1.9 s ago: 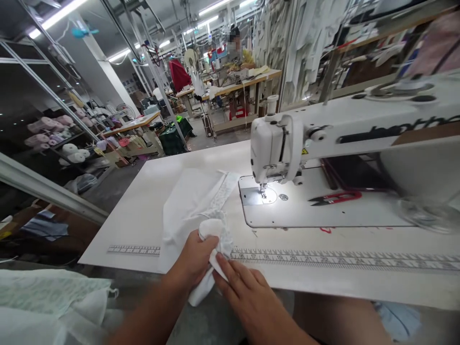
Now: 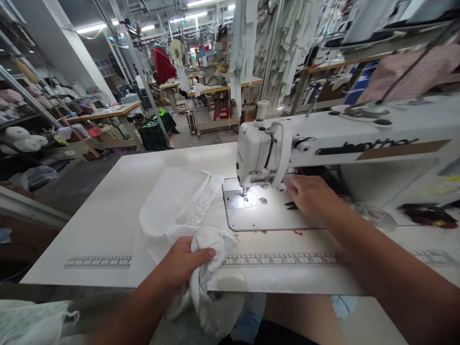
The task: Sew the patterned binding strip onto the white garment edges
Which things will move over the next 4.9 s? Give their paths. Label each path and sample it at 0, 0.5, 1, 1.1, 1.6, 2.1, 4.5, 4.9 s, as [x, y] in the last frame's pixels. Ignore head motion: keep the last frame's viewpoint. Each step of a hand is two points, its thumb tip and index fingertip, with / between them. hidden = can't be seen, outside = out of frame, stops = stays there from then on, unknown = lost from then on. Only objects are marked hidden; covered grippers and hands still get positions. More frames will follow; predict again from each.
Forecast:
long dark pointed tool: hidden hidden [311, 199] [302, 231] [273, 231] [230, 256] [239, 258] [225, 256]
right hand: [282, 187]/[282, 185] [276, 181]/[281, 180] [308, 210]/[314, 186] [303, 232]/[307, 202] [294, 250]/[271, 229] [262, 292]/[227, 254] [266, 284]/[239, 254] [260, 293]/[222, 251]

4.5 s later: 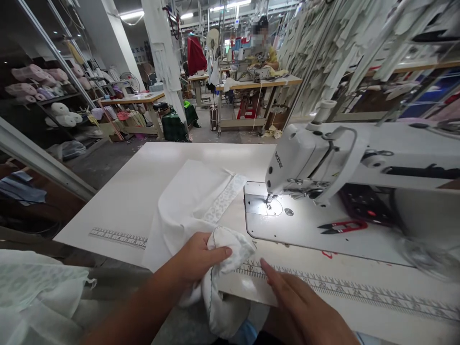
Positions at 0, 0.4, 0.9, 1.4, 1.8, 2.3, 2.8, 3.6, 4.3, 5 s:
red thread snips: [344, 227] [344, 227] [344, 227] [344, 227] [344, 227] [344, 227] [344, 227] [340, 226] [350, 209] [258, 264]
long dark pointed tool: [262, 267] [245, 262] [244, 259] [244, 259] [244, 258] [241, 257] [288, 242] hidden hidden [392, 247]
right hand: [287, 302]/[262, 264] [277, 309]/[243, 256] [276, 305]/[242, 255] [279, 305]/[243, 254] [282, 307]/[244, 256] [264, 294]/[237, 254] [291, 248]/[280, 235] [350, 221]/[330, 213] [335, 200]/[336, 201] [258, 270]/[250, 259]

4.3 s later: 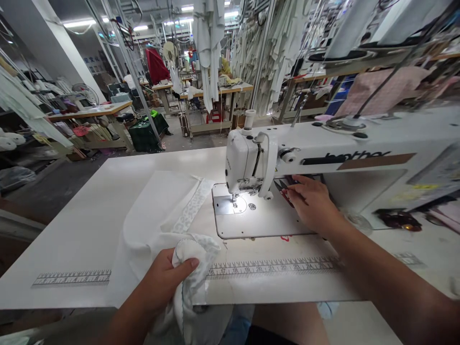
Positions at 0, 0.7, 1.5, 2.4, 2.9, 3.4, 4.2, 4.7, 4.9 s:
white garment with patterned binding: [165, 235] [165, 240] [164, 240] [151, 269] [136, 274] outside [150, 254] [173, 283] [174, 273]
red thread snips: [293, 195] [222, 265] [222, 252] [288, 222] stops
left hand: [200, 256]/[201, 263] [199, 255]/[201, 254] [194, 254]/[198, 256] [119, 218]/[129, 209] [16, 223]/[32, 209] [41, 153]/outside [198, 266]/[186, 278] [160, 270]/[155, 241] [125, 240]/[130, 233]
right hand: [283, 189]/[284, 190] [224, 273]/[216, 263] [217, 257]/[212, 254] outside/[228, 318] outside/[215, 321] outside/[290, 338] [215, 276]/[209, 259] outside outside/[248, 326]

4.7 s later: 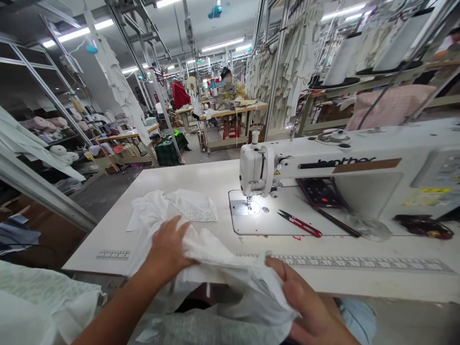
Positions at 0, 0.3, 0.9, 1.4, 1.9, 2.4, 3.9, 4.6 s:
white garment with patterned binding: [201, 254] [201, 248] [195, 215] [193, 219] [193, 216] [188, 209] [190, 222] [190, 213]
left hand: [188, 253]/[184, 230] [163, 228]/[165, 224] [209, 230]/[212, 228] [216, 255]/[224, 255] [216, 251]/[216, 255] [233, 231]/[242, 231] [223, 257]/[224, 246] [166, 218]/[184, 209]
right hand: [288, 287]/[265, 290] [268, 280]/[256, 275] [226, 239]/[220, 241] [221, 242]/[222, 247] [219, 249]/[239, 261] [222, 259]/[235, 269] [237, 238]/[225, 238] [236, 237]/[228, 235]

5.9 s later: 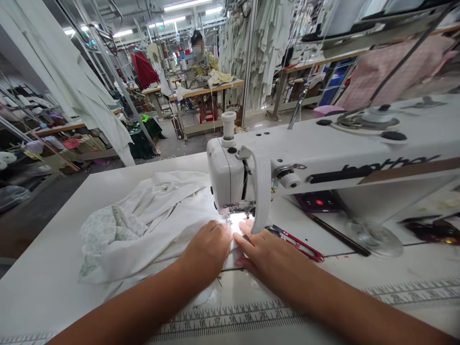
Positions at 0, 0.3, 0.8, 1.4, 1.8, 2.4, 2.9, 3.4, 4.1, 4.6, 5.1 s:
white garment with patterned binding: [152, 228] [153, 226] [150, 224] [151, 223] [150, 222] [148, 222] [148, 223] [150, 220] [150, 215] stops
left hand: [228, 241]/[230, 249] [226, 236]/[229, 242] [225, 235]/[229, 239] [223, 234]/[228, 238] [226, 229]/[230, 231] [228, 233]/[226, 238] [227, 237]/[227, 244] [224, 242]/[233, 241] [227, 230]/[230, 230] [229, 229]/[224, 225] [222, 231]/[225, 236]
right hand: [240, 256]/[233, 243] [240, 249]/[231, 231] [238, 250]/[231, 227] [240, 251]/[228, 227] [241, 249]/[230, 233] [237, 233]/[233, 239] [243, 237]/[238, 243] [253, 241]/[243, 246] [250, 238]/[236, 233] [231, 227]/[231, 234] [244, 237]/[232, 237]

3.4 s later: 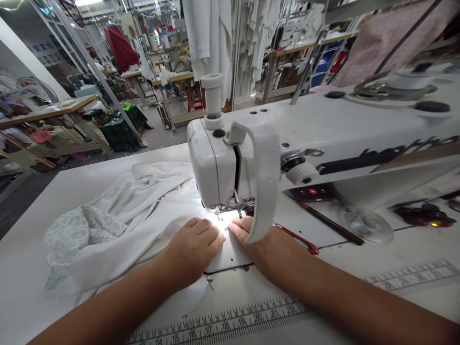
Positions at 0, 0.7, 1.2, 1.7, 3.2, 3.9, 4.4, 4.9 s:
white garment with patterned binding: [126, 225] [125, 220] [122, 219] [126, 219] [120, 216] [121, 215] [131, 232] [134, 235]
left hand: [213, 242]/[224, 239] [216, 229]/[220, 227] [218, 227]/[212, 223] [212, 229]/[214, 234] [204, 222]/[204, 231] [201, 223]/[210, 224] [201, 289]/[205, 301] [207, 241]/[221, 234]
right hand: [244, 238]/[234, 244] [241, 235]/[226, 230] [221, 224]/[221, 232] [235, 234]/[223, 235] [246, 243]/[234, 247] [243, 241]/[232, 239] [236, 248]/[218, 237] [236, 253]/[221, 250]

